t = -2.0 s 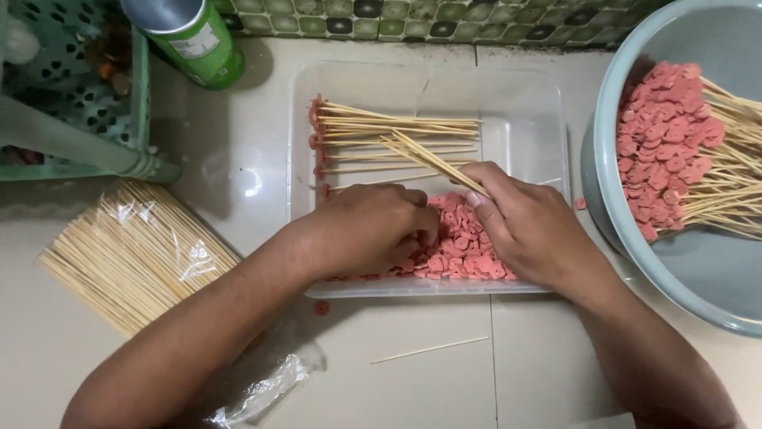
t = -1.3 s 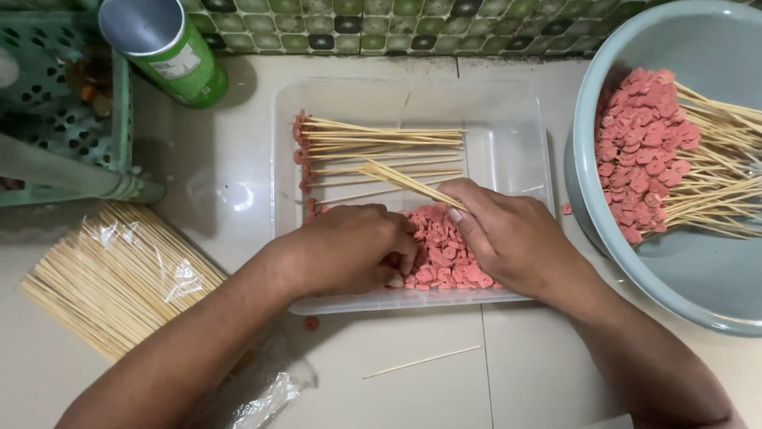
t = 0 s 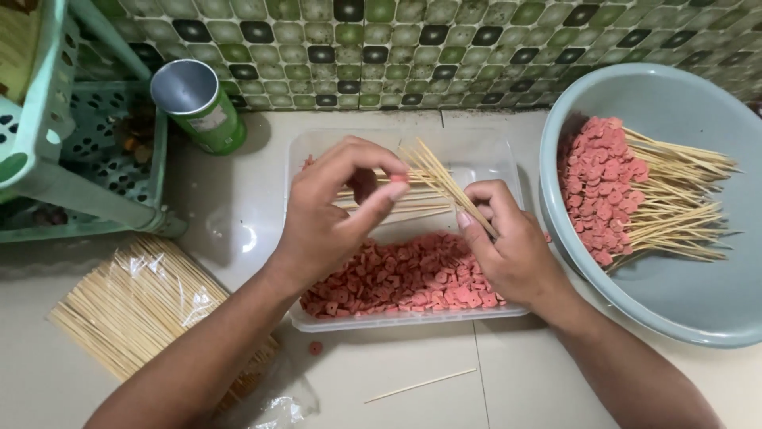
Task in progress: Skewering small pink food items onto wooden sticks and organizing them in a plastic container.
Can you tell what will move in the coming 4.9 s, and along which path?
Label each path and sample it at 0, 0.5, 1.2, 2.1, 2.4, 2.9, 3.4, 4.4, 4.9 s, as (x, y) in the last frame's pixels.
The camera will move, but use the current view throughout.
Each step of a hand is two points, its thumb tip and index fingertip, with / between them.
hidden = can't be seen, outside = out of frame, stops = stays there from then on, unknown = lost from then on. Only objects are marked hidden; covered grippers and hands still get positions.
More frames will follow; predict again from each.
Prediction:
bunch of wooden skewers: (452, 188) (463, 191) (459, 194) (462, 191) (462, 193) (464, 190) (470, 188) (464, 182) (459, 184)
small pink food slice: (399, 179) (377, 150) (385, 156) (397, 160) (400, 159) (403, 156) (402, 158) (399, 167) (396, 175)
left hand: (403, 185)/(403, 169) (385, 158)/(374, 137) (392, 166)/(381, 146) (397, 170)/(399, 157) (400, 171)/(401, 156) (392, 169)/(407, 153) (385, 169)/(406, 152) (375, 177)/(400, 163) (374, 181)/(398, 169)

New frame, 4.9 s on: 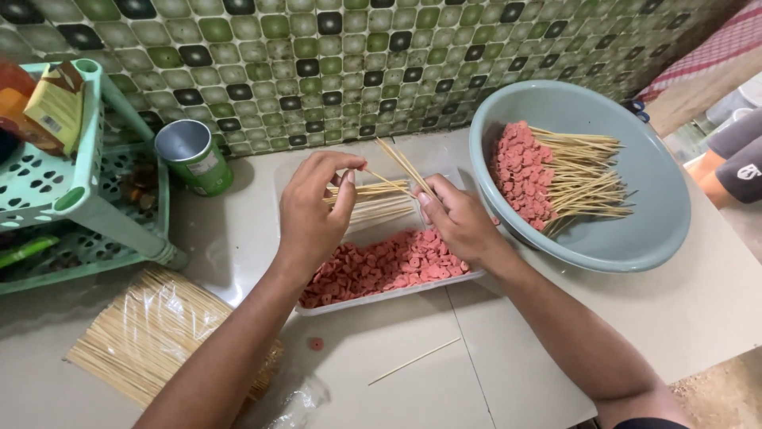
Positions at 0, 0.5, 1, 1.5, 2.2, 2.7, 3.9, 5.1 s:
bunch of wooden skewers: (412, 174) (412, 172) (386, 176) (329, 158) (330, 157) (325, 161) (377, 187) (399, 198)
small pink food slice: (362, 167) (360, 166) (334, 187) (285, 175) (285, 174) (285, 182) hidden hidden
left hand: (347, 175)/(363, 161) (342, 169)/(352, 153) (421, 273)/(411, 277) (417, 273)/(409, 278) (417, 270)/(412, 276) (413, 272)/(413, 274) (396, 261)/(398, 257) (396, 264)/(410, 263)
right hand: (424, 195)/(413, 200) (422, 192)/(412, 201) (403, 191)/(395, 196) (358, 167)/(349, 168) (355, 168)/(348, 168) (352, 169)/(351, 172) (401, 202)/(388, 197) (421, 211)/(405, 208)

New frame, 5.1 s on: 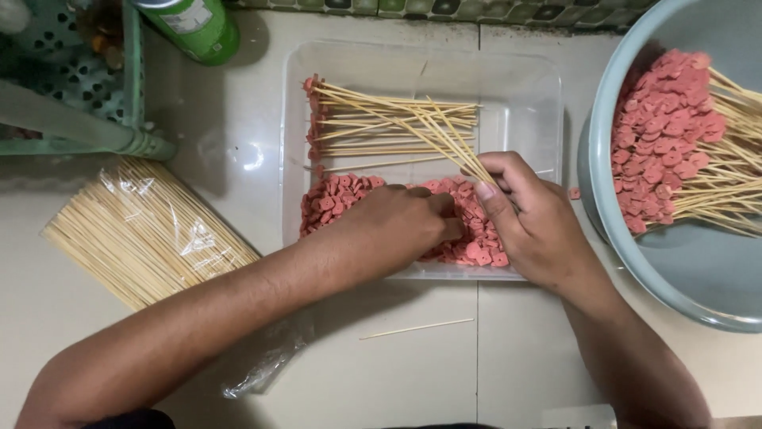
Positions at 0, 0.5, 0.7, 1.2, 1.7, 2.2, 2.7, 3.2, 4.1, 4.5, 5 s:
bunch of wooden skewers: (462, 153) (464, 150) (466, 149) (485, 149) (500, 151) (494, 152) (495, 155) (495, 157) stops
small pink food slice: hidden hidden hidden (456, 207) (410, 116) (409, 110) (409, 108) (414, 113) (411, 119) stops
left hand: (428, 236)/(447, 237) (434, 240)/(441, 231) (437, 237)/(440, 225) (448, 210)/(450, 195) (393, 118)/(399, 104) (394, 118)/(397, 103) (400, 126)/(396, 113) (405, 128)/(404, 119) (403, 125)/(409, 108) (407, 127)/(411, 109) (398, 119)/(403, 117)
right hand: (487, 182)/(465, 168) (489, 185)/(466, 174) (488, 182)/(467, 169) (494, 180)/(483, 158) (504, 186)/(500, 165) (496, 187)/(490, 168) stops

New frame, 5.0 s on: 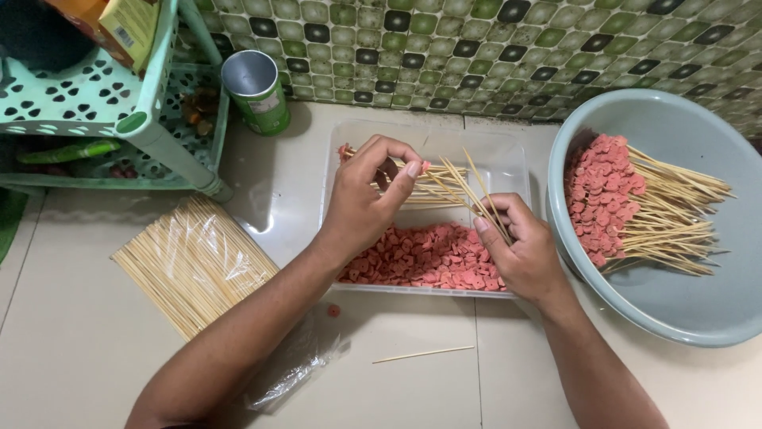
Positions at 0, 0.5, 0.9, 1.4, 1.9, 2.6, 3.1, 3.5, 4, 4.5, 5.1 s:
bunch of wooden skewers: (476, 199) (465, 183) (408, 158) (398, 157) (397, 164) (395, 164) (436, 148) (431, 221) (437, 208) (434, 207) (452, 194)
left hand: (415, 164)/(418, 164) (462, 273)/(464, 258) (456, 279)/(450, 268) (456, 277)/(450, 267) (452, 278)/(447, 269) (453, 276)/(449, 270) (423, 252)/(427, 240) (400, 246)/(413, 240) (403, 261)/(415, 263) (411, 270)/(417, 269) (411, 262)/(417, 257)
right hand: (482, 220)/(477, 209) (479, 204)/(471, 205) (426, 167)/(424, 159) (408, 167)/(406, 158) (403, 174)/(402, 165) (405, 171)/(403, 164) (453, 174)/(441, 175) (450, 233)/(430, 225) (457, 229)/(438, 224) (458, 230)/(436, 224) (470, 223)/(449, 210)

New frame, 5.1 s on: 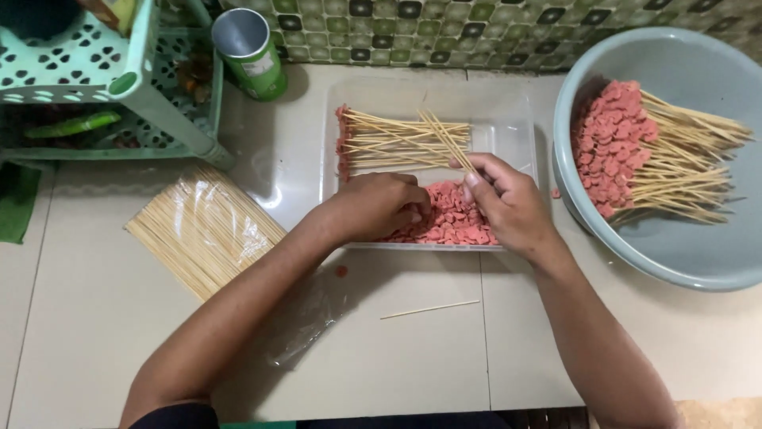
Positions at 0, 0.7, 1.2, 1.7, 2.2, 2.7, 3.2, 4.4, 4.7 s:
bunch of wooden skewers: (454, 147) (473, 144) (476, 144) (479, 143) (466, 165) (463, 162) (466, 162) (400, 123) (406, 118)
small pink food slice: hidden hidden hidden hidden (410, 131) (404, 123) (411, 131) (339, 110) (340, 111)
left hand: (415, 220)/(421, 215) (429, 225)/(442, 207) (432, 212)/(437, 204) (433, 210)/(439, 201) (407, 136)/(408, 124) (401, 129)/(399, 118) (411, 139)/(412, 116) (381, 152)/(394, 141) (404, 183)/(408, 173)
right hand: (473, 175)/(452, 164) (487, 169)/(468, 158) (491, 172)/(472, 161) (493, 172)/(474, 158) (477, 186)/(477, 180) (475, 178)/(469, 182) (474, 178)/(469, 182) (408, 129)/(404, 132) (419, 121)/(414, 123)

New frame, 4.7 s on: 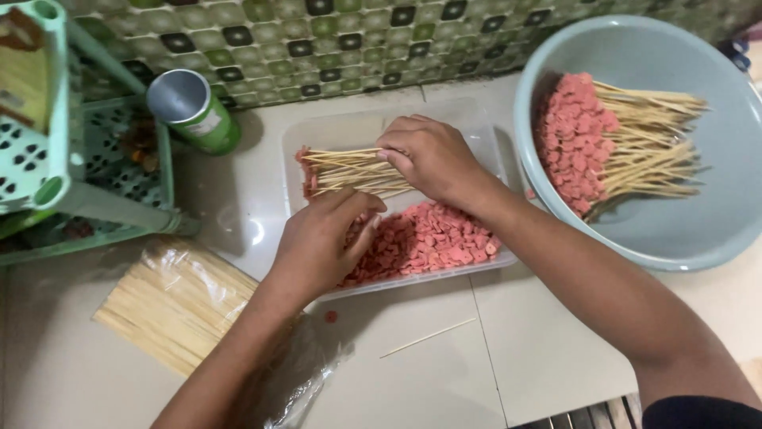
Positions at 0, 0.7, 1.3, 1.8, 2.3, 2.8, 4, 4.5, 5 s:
bunch of wooden skewers: (369, 151) (450, 171) (468, 156) (459, 167) (461, 166) (442, 165) (440, 170) (439, 171) (445, 164)
small pink food slice: hidden hidden hidden hidden (389, 148) (366, 132) (376, 139) (378, 143) (387, 133)
left hand: (378, 223)/(380, 211) (434, 254)/(455, 237) (447, 263)/(449, 242) (444, 255)/(444, 235) (387, 161)/(389, 142) (356, 139)/(370, 125) (377, 147)/(380, 125) (381, 153)/(384, 131) (368, 141)/(363, 111)
right hand: (383, 152)/(378, 155) (469, 185)/(451, 186) (480, 183)/(463, 176) (475, 186)/(458, 182) (477, 190)/(476, 174) (461, 179)/(455, 171) stops

